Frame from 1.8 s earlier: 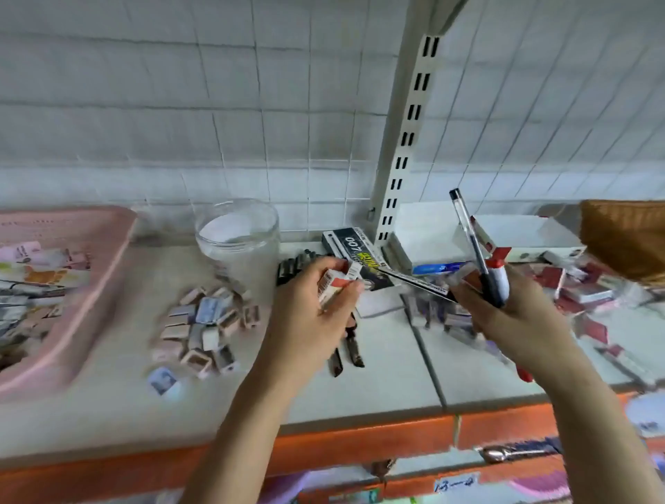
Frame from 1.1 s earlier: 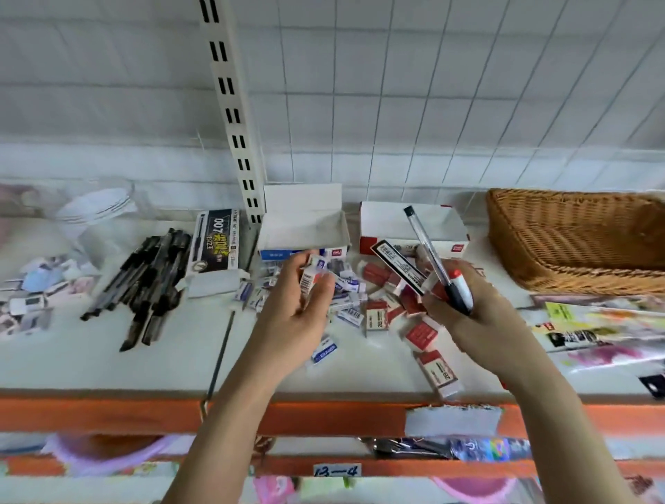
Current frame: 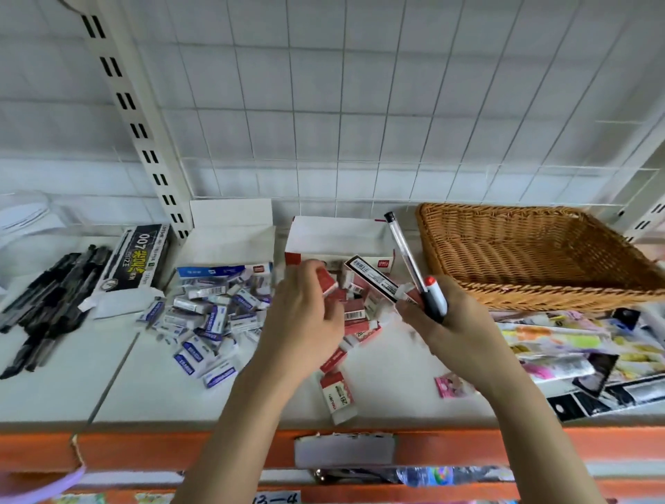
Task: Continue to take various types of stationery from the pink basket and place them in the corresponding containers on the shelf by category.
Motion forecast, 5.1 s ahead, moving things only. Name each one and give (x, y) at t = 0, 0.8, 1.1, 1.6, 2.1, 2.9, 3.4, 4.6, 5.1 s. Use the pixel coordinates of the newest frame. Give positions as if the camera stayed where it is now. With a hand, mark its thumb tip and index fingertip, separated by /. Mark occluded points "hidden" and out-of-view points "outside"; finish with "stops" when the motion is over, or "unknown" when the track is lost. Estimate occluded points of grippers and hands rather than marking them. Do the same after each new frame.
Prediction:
black gel pen with clear barrel: (412, 265) (364, 268) (433, 270) (432, 241) (250, 220) (393, 267) (536, 290) (553, 327) outside
white marker with red cap: (439, 299) (395, 295) (450, 321) (437, 351) (262, 295) (373, 360) hidden (588, 322) hidden
black and white refill packet: (376, 280) (367, 256) (400, 293) (424, 281) (231, 231) (366, 295) (578, 286) (581, 323) (624, 351)
red and white eraser: (325, 281) (288, 290) (288, 290) hidden hidden hidden hidden hidden hidden
small pale pencil sharpener: hidden hidden hidden (404, 322) (376, 328) (333, 336) (456, 307) hidden hidden
left hand: (333, 288)/(322, 254) (283, 314)/(291, 296) (285, 319)/(294, 302) (294, 318)/(300, 301) (165, 324)/(176, 300) (322, 352)/(327, 339) (468, 320)/(454, 311) (512, 300)/(518, 302) (532, 294)/(533, 294)
right hand: (398, 301)/(417, 305) (353, 295)/(364, 258) (417, 314)/(411, 308) (386, 287)/(390, 281) (224, 262)/(241, 283) (349, 286)/(354, 322) (590, 290)/(565, 329) (580, 329)/(556, 299) outside

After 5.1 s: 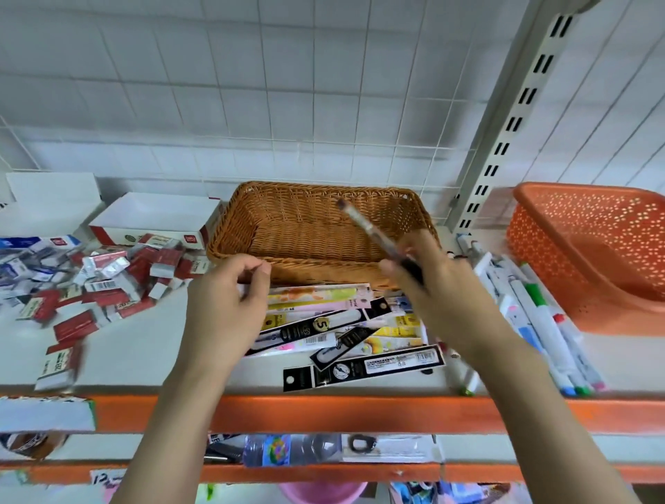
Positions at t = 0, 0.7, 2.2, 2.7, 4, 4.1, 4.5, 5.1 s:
black gel pen with clear barrel: (384, 243) (437, 239) outside outside hidden hidden hidden hidden
left hand: (264, 264)/(271, 265) (319, 262)/(323, 262) outside outside outside outside outside outside
right hand: (378, 262)/(396, 254) (440, 258)/(444, 271) outside outside outside outside outside outside

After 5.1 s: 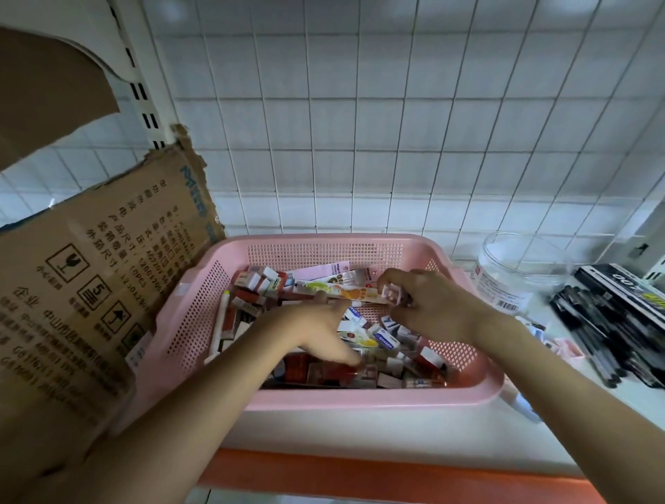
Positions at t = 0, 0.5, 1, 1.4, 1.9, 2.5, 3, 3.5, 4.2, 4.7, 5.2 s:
pink pencil sharpener: (392, 293) (404, 280) (401, 294) (400, 298) (450, 280) outside outside (554, 333) hidden hidden hidden
yellow refill packet with red logo: (359, 333) (373, 340) (355, 301) (357, 333) (395, 234) outside (631, 285) (587, 299) (600, 319) (555, 328) (585, 324)
blue cartoon refill packet: hidden hidden (354, 346) (351, 348) (391, 273) outside (585, 280) (533, 284) (539, 305) (519, 307) (534, 307)
second yellow refill packet with red logo: hidden hidden hidden hidden hidden hidden (560, 366) (525, 336) (542, 360) (492, 423) (499, 415)
small white eraser with barcode: hidden hidden hidden hidden hidden hidden hidden hidden (642, 368) (622, 348) outside
left hand: (361, 358)/(354, 293) (352, 354)/(339, 303) (331, 332)/(330, 303) (316, 333)/(322, 317) (350, 261)/(334, 273) (612, 284)/(590, 282) (586, 343)/(599, 353) (545, 340)/(544, 354) (532, 347)/(551, 371) (525, 353)/(520, 361) (534, 354)/(534, 362)
right hand: (388, 308)/(371, 288) (395, 294)/(384, 268) (391, 305)/(381, 282) (390, 310)/(379, 289) (432, 289)/(424, 270) outside outside (550, 313)/(540, 326) (576, 316)/(575, 333) (568, 313)/(542, 325) (599, 334)/(610, 355)

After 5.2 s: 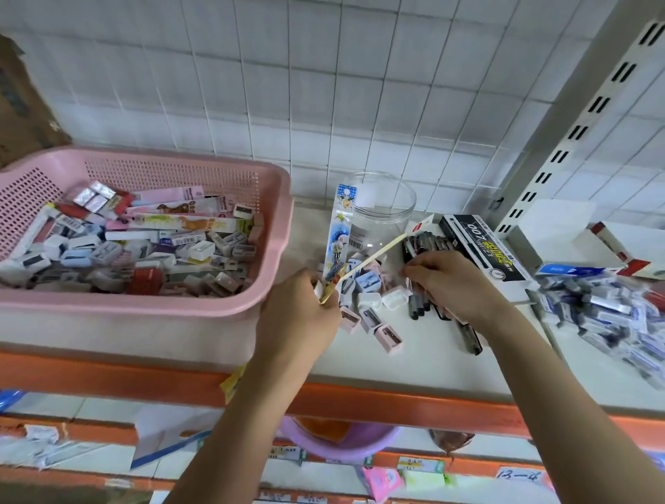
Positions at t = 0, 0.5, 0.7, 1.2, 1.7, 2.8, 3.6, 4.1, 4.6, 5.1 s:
yellow refill packet with red logo: (376, 255) (423, 241) (482, 234) outside (640, 218) (632, 280) (413, 218) (395, 257) (388, 259) (465, 283)
blue cartoon refill packet: (339, 237) (379, 232) (437, 225) (642, 253) (610, 265) (598, 268) (323, 197) (338, 184) (347, 170) (382, 210)
second yellow refill packet with red logo: (281, 333) (364, 276) (423, 266) (628, 294) (587, 333) (577, 318) (358, 256) (349, 254) (353, 237) (380, 255)
small white eraser with barcode: (457, 301) (496, 321) (543, 298) outside hidden hidden hidden hidden hidden hidden
left hand: (332, 282)/(327, 288) (374, 273)/(372, 283) (435, 266)/(425, 277) (641, 295)/(645, 309) (621, 287)/(618, 296) (590, 306)/(594, 318) (399, 249)/(351, 252) (361, 250)/(351, 259) (370, 224)/(357, 241) (398, 250)/(366, 273)
right hand: (408, 270)/(408, 288) (504, 290)/(493, 288) (541, 286)/(553, 277) outside/(661, 280) outside/(661, 309) (660, 406)/(647, 397) (372, 278)/(360, 270) (396, 278)/(388, 274) (417, 260)/(409, 259) (459, 248)/(441, 246)

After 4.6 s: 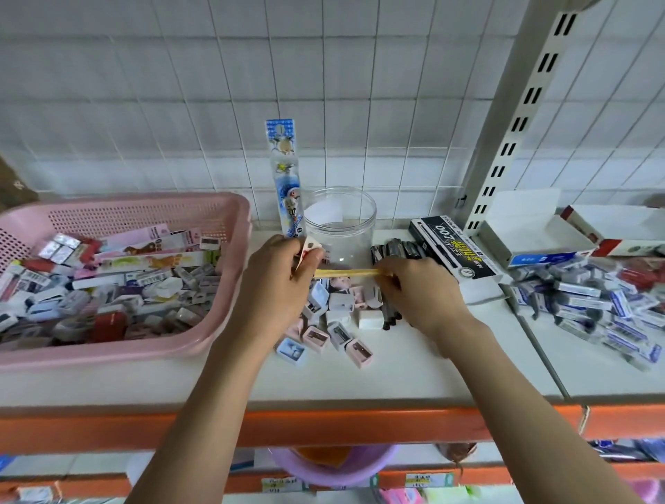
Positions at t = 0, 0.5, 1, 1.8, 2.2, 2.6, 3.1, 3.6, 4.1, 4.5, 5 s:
yellow refill packet with red logo: (348, 273) (430, 287) (432, 299) (483, 326) hidden hidden hidden outside outside outside hidden
blue cartoon refill packet: (289, 192) (336, 226) (382, 255) (456, 285) outside outside outside outside outside outside hidden
second yellow refill packet with red logo: (306, 257) (339, 271) (342, 290) (318, 259) (560, 317) outside outside outside outside outside hidden
left hand: (320, 241)/(311, 260) (355, 263)/(325, 290) (369, 281)/(337, 308) (329, 254)/(330, 254) (553, 235)/(551, 236) outside outside outside outside outside (389, 340)/(390, 338)
right hand: (381, 270)/(375, 269) (417, 253)/(399, 253) (381, 208)/(392, 231) (448, 225)/(449, 246) (625, 244)/(630, 272) outside outside outside outside outside (556, 318)/(542, 309)

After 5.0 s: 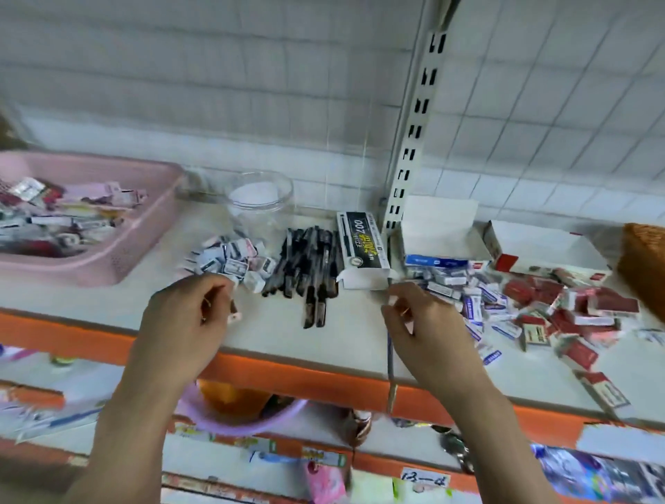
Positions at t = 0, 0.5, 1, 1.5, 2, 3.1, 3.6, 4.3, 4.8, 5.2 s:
bunch of colorful refill packets: (99, 212) (99, 212) (99, 212) (90, 214) (78, 222) (81, 219) (86, 239) (95, 221) (98, 213) (82, 168)
white pencil sharpener: hidden hidden hidden hidden hidden hidden hidden (48, 237) (38, 213) outside
left hand: (224, 292)/(232, 293) (85, 227)/(103, 229) outside (41, 207)/(50, 168) (22, 230)/(34, 180) (24, 247)/(49, 207) (15, 249)/(35, 208) (21, 247)/(55, 216) (28, 217)/(47, 201) outside
right hand: (386, 303)/(381, 295) (252, 253)/(247, 256) (69, 198)/(79, 198) (80, 229)/(114, 202) (72, 215)/(86, 184) (78, 222)/(83, 219) (66, 253)/(80, 213) (80, 230)/(76, 215) (64, 208)/(79, 200) (51, 165)/(56, 161)

